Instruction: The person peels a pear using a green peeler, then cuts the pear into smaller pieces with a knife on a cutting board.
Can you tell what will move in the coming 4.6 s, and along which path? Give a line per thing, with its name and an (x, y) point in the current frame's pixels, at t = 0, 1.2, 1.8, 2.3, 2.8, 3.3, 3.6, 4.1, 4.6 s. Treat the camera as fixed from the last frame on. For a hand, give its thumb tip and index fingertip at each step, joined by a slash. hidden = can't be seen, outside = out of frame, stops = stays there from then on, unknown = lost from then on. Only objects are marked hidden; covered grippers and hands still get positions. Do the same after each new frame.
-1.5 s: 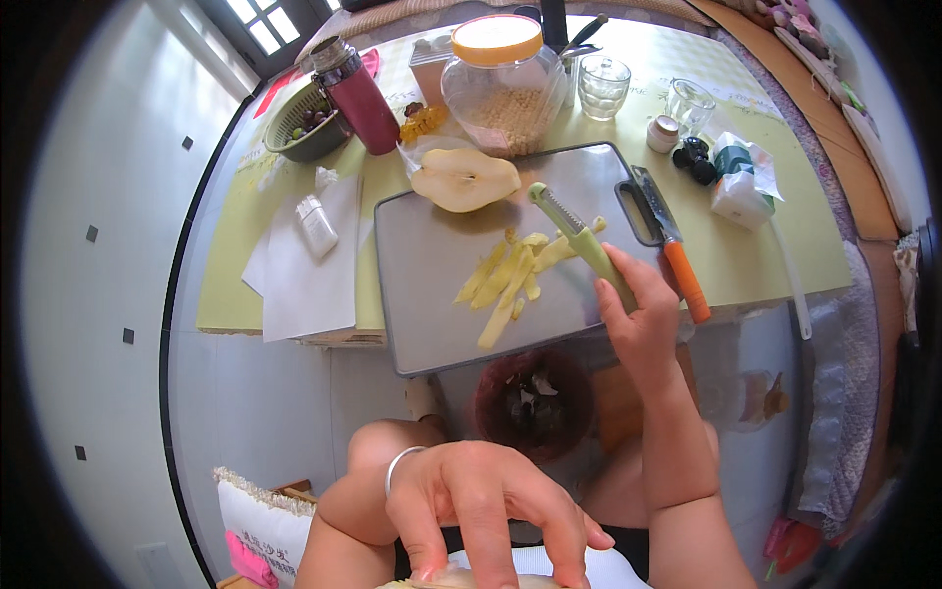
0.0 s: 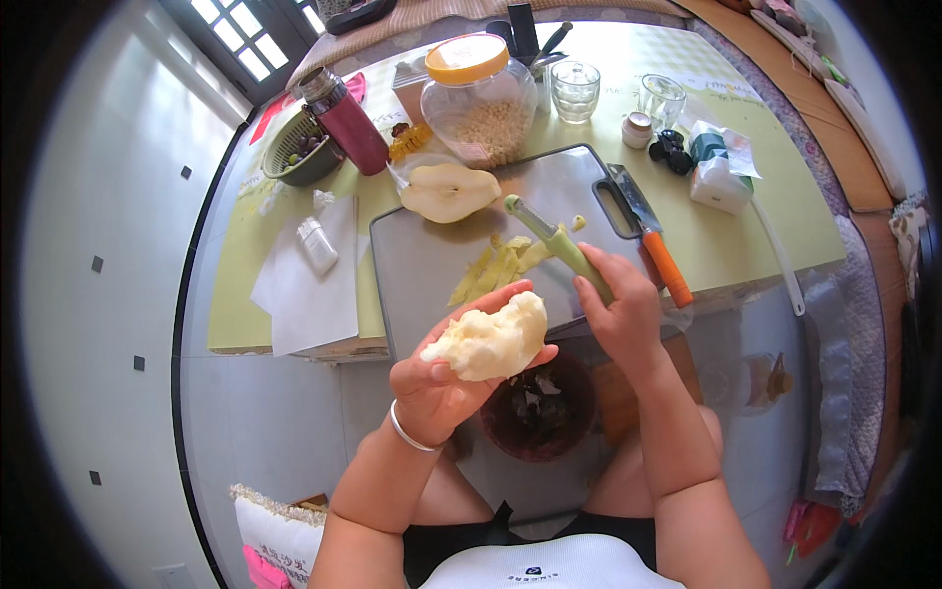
bitten peeled pear piece: (490, 339) (455, 307) (453, 295) (465, 327) (524, 541) (492, 541) (501, 543) (486, 537) (494, 520)
left hand: (438, 364)/(519, 284) (412, 322)/(484, 272) (420, 300)/(477, 266) (426, 342)/(482, 280) (460, 574)/(586, 480) (386, 561)/(566, 479) (439, 559)/(587, 483) (409, 562)/(601, 481) (527, 514)/(579, 449)

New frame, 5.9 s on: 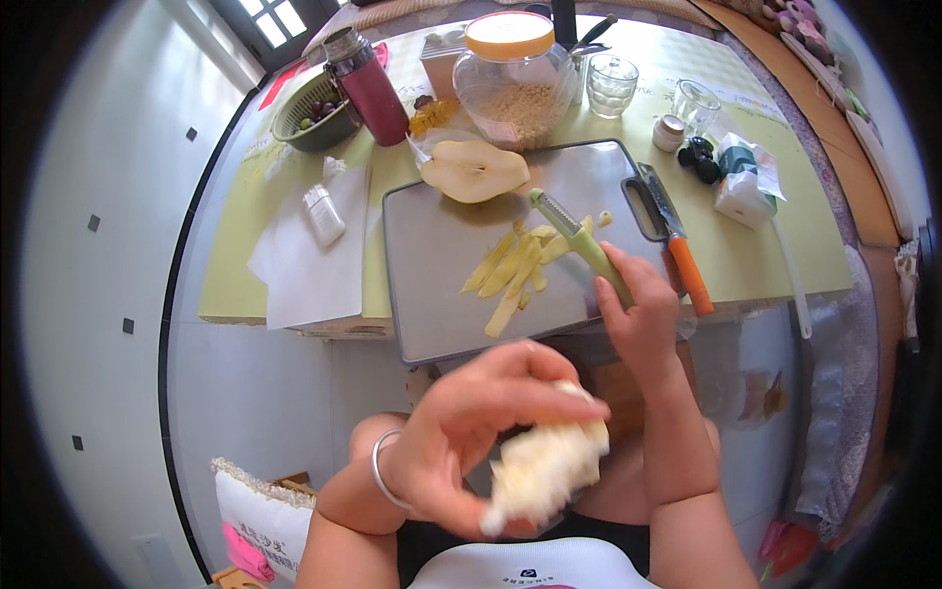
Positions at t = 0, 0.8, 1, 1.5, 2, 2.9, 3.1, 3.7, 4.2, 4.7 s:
bitten peeled pear piece: (546, 464) (558, 541) (554, 534) (536, 526) (538, 498) (544, 299) (539, 299) (534, 295) (531, 295) (583, 415)
left hand: (527, 527)/(592, 404) (528, 547)/(592, 507) (532, 530)/(585, 509) (505, 497)/(546, 483) (487, 466)/(518, 424) (512, 325)/(510, 300) (514, 321)/(518, 299) (507, 312)/(506, 285) (499, 311)/(503, 289) (534, 411)/(548, 400)

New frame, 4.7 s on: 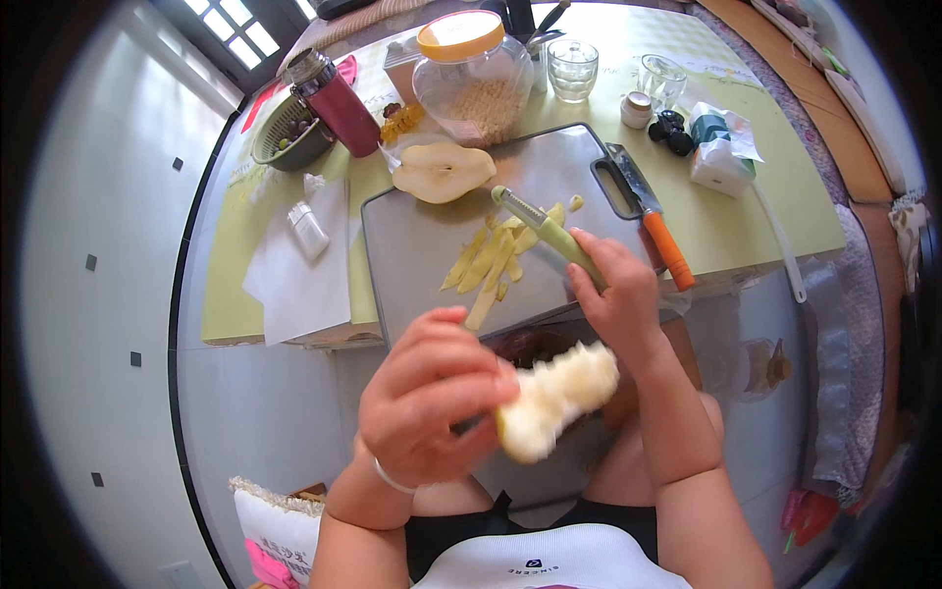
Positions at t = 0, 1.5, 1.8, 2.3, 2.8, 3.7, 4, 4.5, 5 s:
bitten peeled pear piece: (555, 398) (530, 362) (543, 385) hidden hidden hidden hidden hidden hidden
pear half with skin: (442, 171) (442, 171) (442, 171) (442, 171) (442, 171) (444, 173) (438, 177) (443, 178) (433, 189)
green peeler: (549, 231) (543, 230) (545, 233) (544, 230) (546, 229) (544, 230) (543, 229) (553, 218) (517, 216)
left hand: (509, 397)/(514, 385) (492, 387)/(500, 360) (512, 393)/(534, 374) (515, 373)/(528, 353) (477, 296)/(473, 263) (432, 228)/(370, 180) (454, 235)/(397, 171) (461, 232)/(395, 178) (463, 234)/(398, 176)
right hand: (572, 265)/(575, 230) (574, 264)/(577, 230) (566, 263)/(570, 233) (567, 261)/(569, 229) (569, 263)/(572, 231) (568, 263)/(571, 230) (566, 264)/(570, 229) (568, 257)/(576, 223) (533, 253)/(537, 218)

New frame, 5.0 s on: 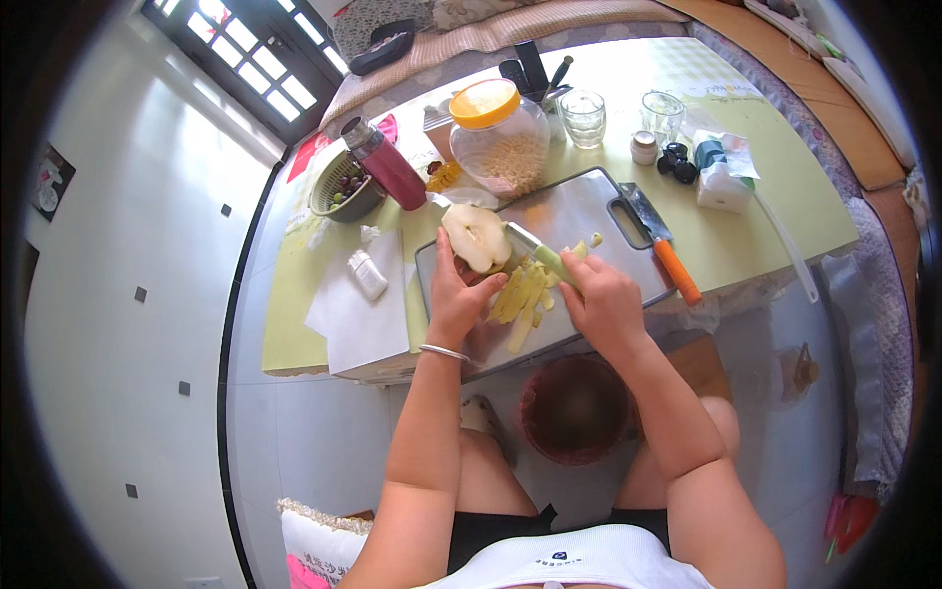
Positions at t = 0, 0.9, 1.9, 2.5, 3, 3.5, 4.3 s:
pear half with skin: (475, 237) (474, 268) (493, 301) (499, 306) (479, 297) (486, 292) (488, 296)
green peeler: (546, 256) (536, 274) (500, 313) (545, 272) (527, 283) (501, 312) (514, 289)
left hand: (502, 275)/(445, 227) (486, 297)/(456, 265) (481, 331)/(495, 293) (483, 344)/(502, 289) (459, 320)/(483, 280) (467, 320)/(485, 287) (471, 316)/(499, 286)
right hand: (561, 287)/(563, 256) (555, 303)/(556, 274) (536, 336)/(515, 303) (567, 299)/(558, 261) (558, 319)/(548, 279) (539, 336)/(518, 304) (545, 317)/(533, 281)

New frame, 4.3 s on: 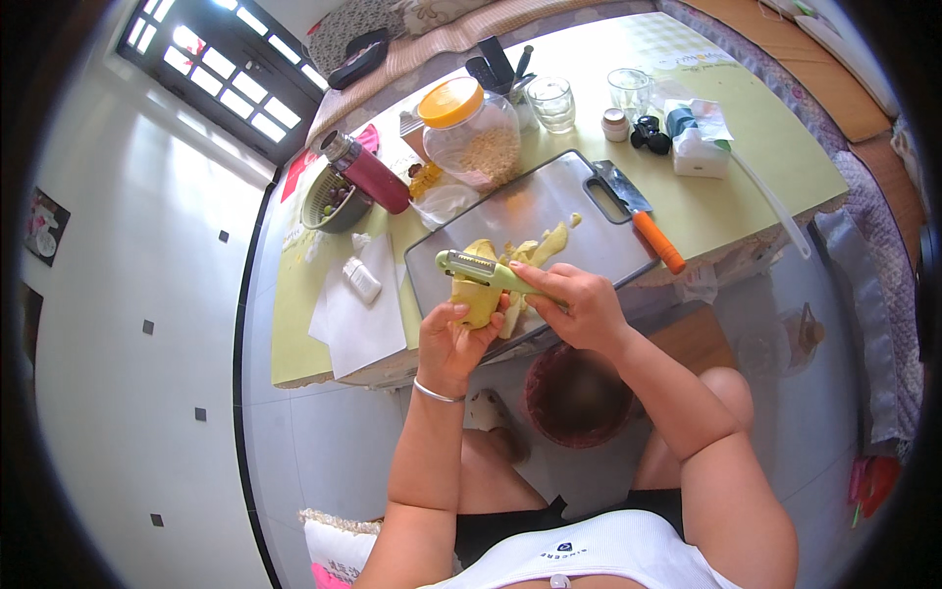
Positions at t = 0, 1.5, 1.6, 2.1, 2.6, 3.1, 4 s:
pear half with skin: (475, 286) (450, 273) (450, 274) (445, 270) (453, 280) (454, 278) (465, 282)
green peeler: (497, 275) (512, 264) (515, 263) (507, 270) (509, 270) (524, 255) (493, 293)
left hand: (460, 306)/(485, 275) (462, 311)/(438, 259) (461, 312)/(437, 258) (451, 307)/(439, 260) (444, 295)/(460, 268) (438, 301)/(459, 263) (452, 308)/(472, 272)
right hand: (531, 300)/(515, 266) (536, 289)/(528, 259) (537, 289)/(530, 262) (539, 292)/(534, 262) (535, 303)/(528, 266) (545, 292)/(542, 254) (530, 310)/(511, 280)

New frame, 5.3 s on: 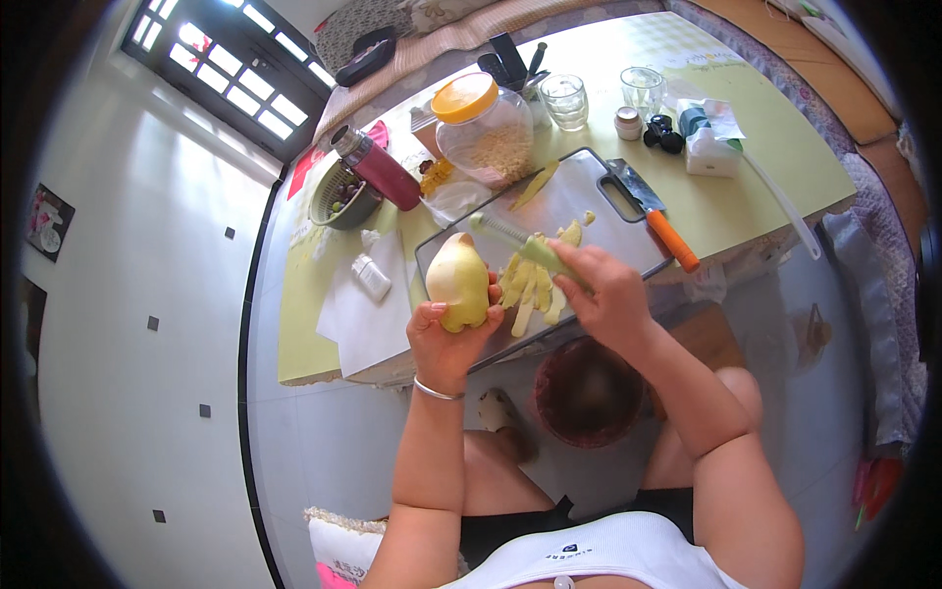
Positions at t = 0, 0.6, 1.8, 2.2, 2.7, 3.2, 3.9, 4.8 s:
pear half with skin: (458, 283) (475, 287) (480, 283) (482, 283) (504, 278) (470, 283) (479, 291) (462, 293)
green peeler: (534, 249) (502, 290) (543, 241) (520, 258) (526, 248) (498, 304) (509, 278) (509, 268)
left hand: (437, 309)/(472, 260) (453, 307)/(481, 262) (457, 315)/(509, 268) (490, 316)/(490, 273) (506, 307)/(507, 265) (433, 291)/(479, 259) (446, 286)/(487, 264) (422, 287)/(471, 262)
right hand: (559, 279)/(554, 242) (537, 310)/(518, 278) (565, 262)/(563, 239) (530, 293)/(539, 280) (538, 283)/(542, 283) (526, 320)/(520, 286) (534, 298)/(532, 268) (535, 294)/(533, 259)

